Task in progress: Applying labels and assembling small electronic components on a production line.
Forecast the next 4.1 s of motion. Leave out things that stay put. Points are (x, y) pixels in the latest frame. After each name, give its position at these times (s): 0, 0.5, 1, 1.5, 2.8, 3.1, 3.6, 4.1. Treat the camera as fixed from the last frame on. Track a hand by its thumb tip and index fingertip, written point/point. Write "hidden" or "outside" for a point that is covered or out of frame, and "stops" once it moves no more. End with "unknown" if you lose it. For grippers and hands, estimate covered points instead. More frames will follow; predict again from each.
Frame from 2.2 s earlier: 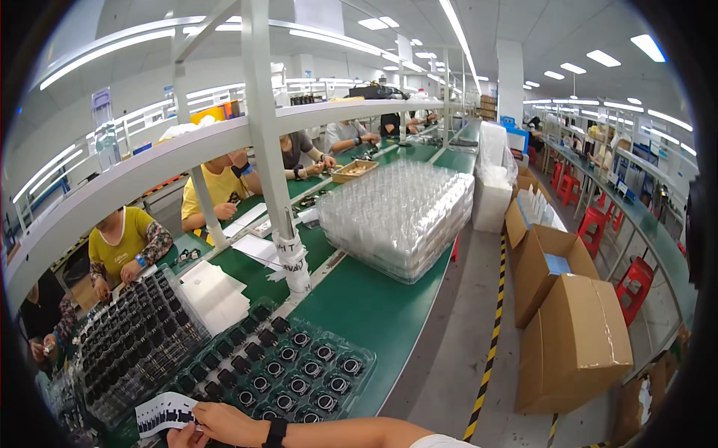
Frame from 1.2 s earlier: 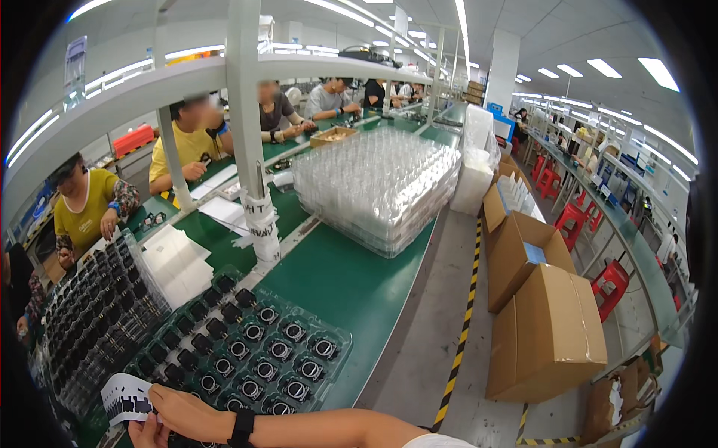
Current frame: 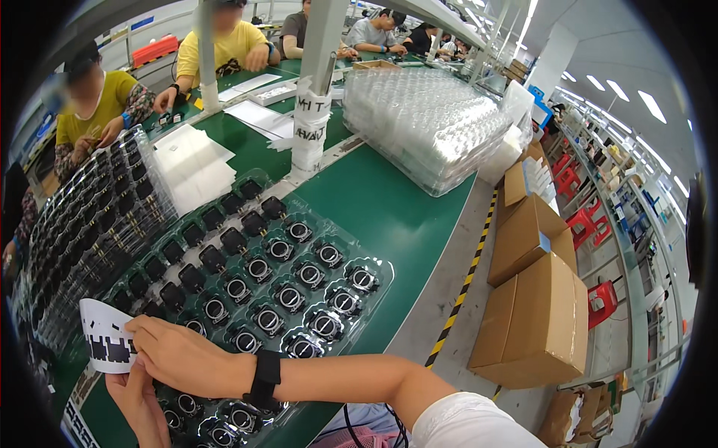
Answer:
black adhesive label: hidden hidden hidden (160, 318) (152, 327) (149, 335) (147, 336) hidden
left hand: (132, 357)/(120, 337) (134, 350)/(126, 336) (140, 352)/(132, 336) (151, 340)/(151, 325) (157, 343)/(160, 328) (151, 344)/(153, 329) (154, 344)/(156, 330) (138, 342)/(141, 339)
right hand: (144, 359)/(142, 342) (146, 348)/(141, 337) (147, 332)/(143, 323) (164, 307)/(165, 311) (161, 328)/(161, 324) (159, 336)/(157, 330) (152, 335)/(154, 343) (147, 334)/(151, 336)

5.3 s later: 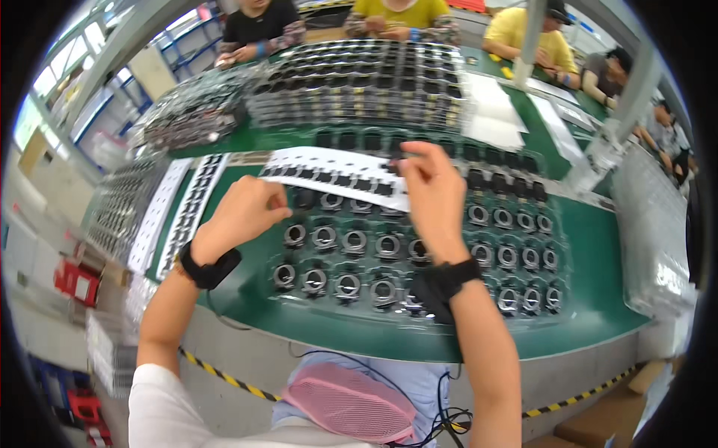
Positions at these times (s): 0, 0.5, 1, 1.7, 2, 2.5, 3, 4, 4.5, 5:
black watch case component: (295, 235) hidden hidden (376, 179) (378, 182) (387, 177) (371, 168) (391, 176) (366, 171) (303, 171)
black adhesive label: (396, 166) hidden hidden (414, 163) (402, 160) (408, 165) hidden hidden hidden hidden
right hand: (409, 162)/(409, 153) (390, 161)/(396, 158) (397, 159)/(406, 154) (410, 161)/(419, 153) (405, 162)/(416, 158) (405, 164)/(413, 161) (402, 162)/(409, 159) (404, 182)/(406, 180) (385, 173)/(388, 178) (394, 159)/(397, 168)

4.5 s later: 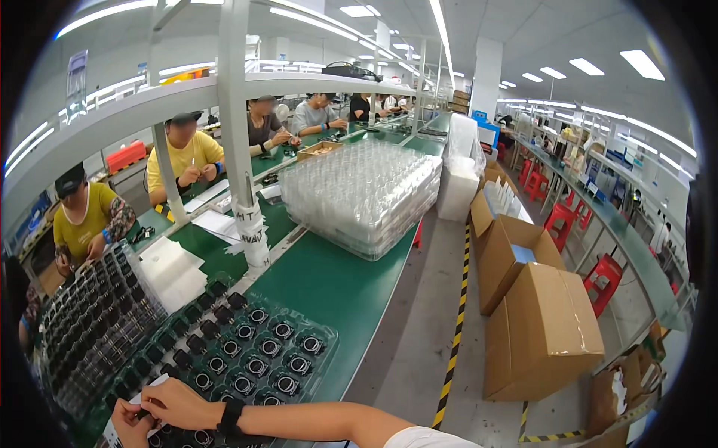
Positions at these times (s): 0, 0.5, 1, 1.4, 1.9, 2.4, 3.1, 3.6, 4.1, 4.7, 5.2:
black watch case component: (141, 412) (123, 444) outside outside outside stops
left hand: (146, 415)/(133, 410) (125, 442)/(110, 430) outside outside outside outside outside outside outside/(343, 428) outside outside
right hand: (147, 405)/(152, 405) (141, 393)/(149, 395) (172, 386)/(157, 382) (361, 379)/(353, 381) (410, 432)/(412, 425) outside (420, 433)/(424, 426) outside outside (415, 435)/(361, 439) (550, 397)/(575, 446)

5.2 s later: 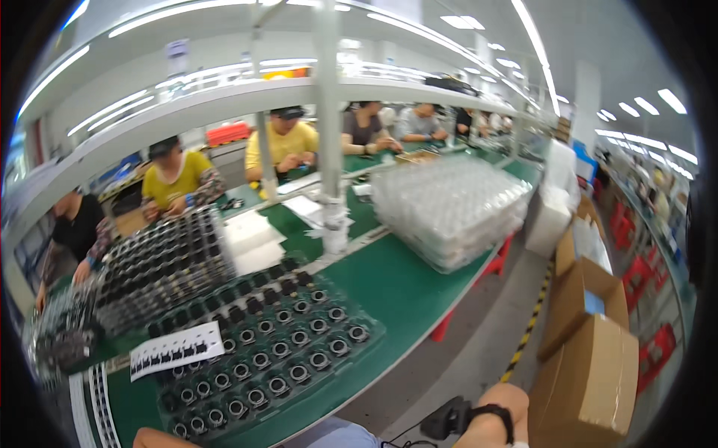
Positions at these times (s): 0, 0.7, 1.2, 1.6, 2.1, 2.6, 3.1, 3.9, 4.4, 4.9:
white backing strip of black labels: (176, 349) (176, 349) (175, 345) (177, 315) (181, 311) (194, 300) (187, 302) (179, 307) stops
left hand: outside outside (248, 425)/(251, 415) (210, 369)/(215, 371) (189, 320)/(198, 317) (195, 323)/(198, 315) (201, 328)/(205, 325) stops

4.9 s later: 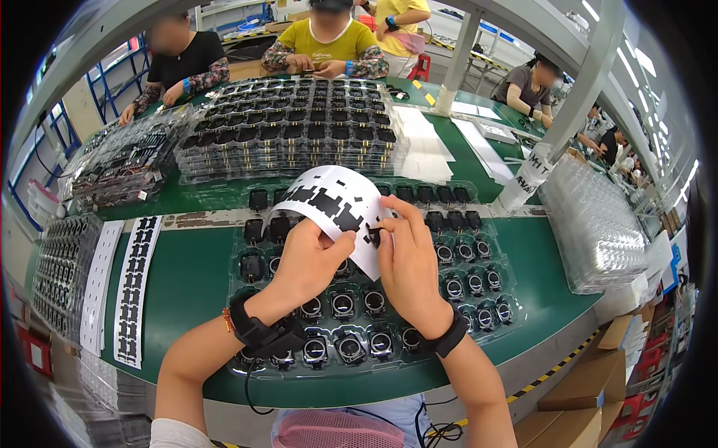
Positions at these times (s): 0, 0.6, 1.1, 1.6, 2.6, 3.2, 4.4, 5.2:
white backing strip of black labels: (334, 202) (339, 199) (332, 200) (332, 199) (313, 226) (326, 195) stops
black watch case component: (249, 306) (249, 306) (249, 306) (249, 306) (249, 306) (249, 306) (256, 315) (351, 248)
black adhesive label: (374, 234) (383, 229) (373, 236) (374, 237) (408, 212) (399, 217) (374, 228) (361, 246)
left hand: (352, 233)/(352, 225) (358, 232)/(359, 222) (362, 245)/(360, 229) (362, 245)/(360, 224) (305, 242)/(287, 232) (276, 255)/(262, 244) (272, 337)/(283, 293) (348, 268)/(350, 231)
right hand: (386, 236)/(385, 226) (390, 231)/(394, 231) (382, 234)/(384, 238) (385, 233)/(383, 238) (419, 211)/(414, 213) (397, 222)/(410, 202) (396, 228)/(389, 216) (373, 252)/(377, 245)

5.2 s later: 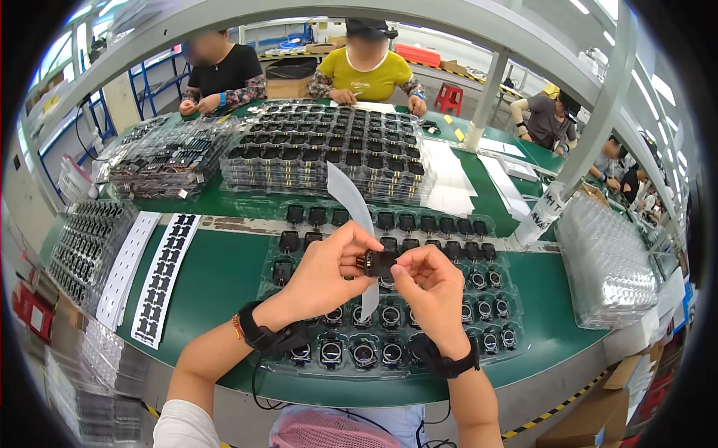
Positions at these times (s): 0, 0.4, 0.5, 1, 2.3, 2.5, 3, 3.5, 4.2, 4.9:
white backing strip of black labels: (359, 215) (359, 215) (359, 215) (359, 215) (367, 238) stops
black watch case component: (376, 264) (377, 273) (379, 274) (380, 274) (294, 303) (301, 302) (368, 291) (393, 279) (391, 255) (395, 263)
black adhesive label: (385, 263) (386, 271) (386, 273) (384, 274) (295, 302) (302, 300) (369, 290) (394, 277) (394, 253) (398, 261)
metal tweezers: hidden hidden hidden hidden hidden hidden hidden (569, 195) (537, 188) (457, 246)
left hand: (371, 281)/(377, 249) (375, 287)/(379, 258) (376, 289)/(379, 260) (381, 293)/(381, 265) (296, 308)/(306, 288) (302, 312)/(312, 286) (364, 302)/(378, 275) (394, 274)/(407, 259) (400, 277)/(406, 232) (404, 287)/(402, 244)

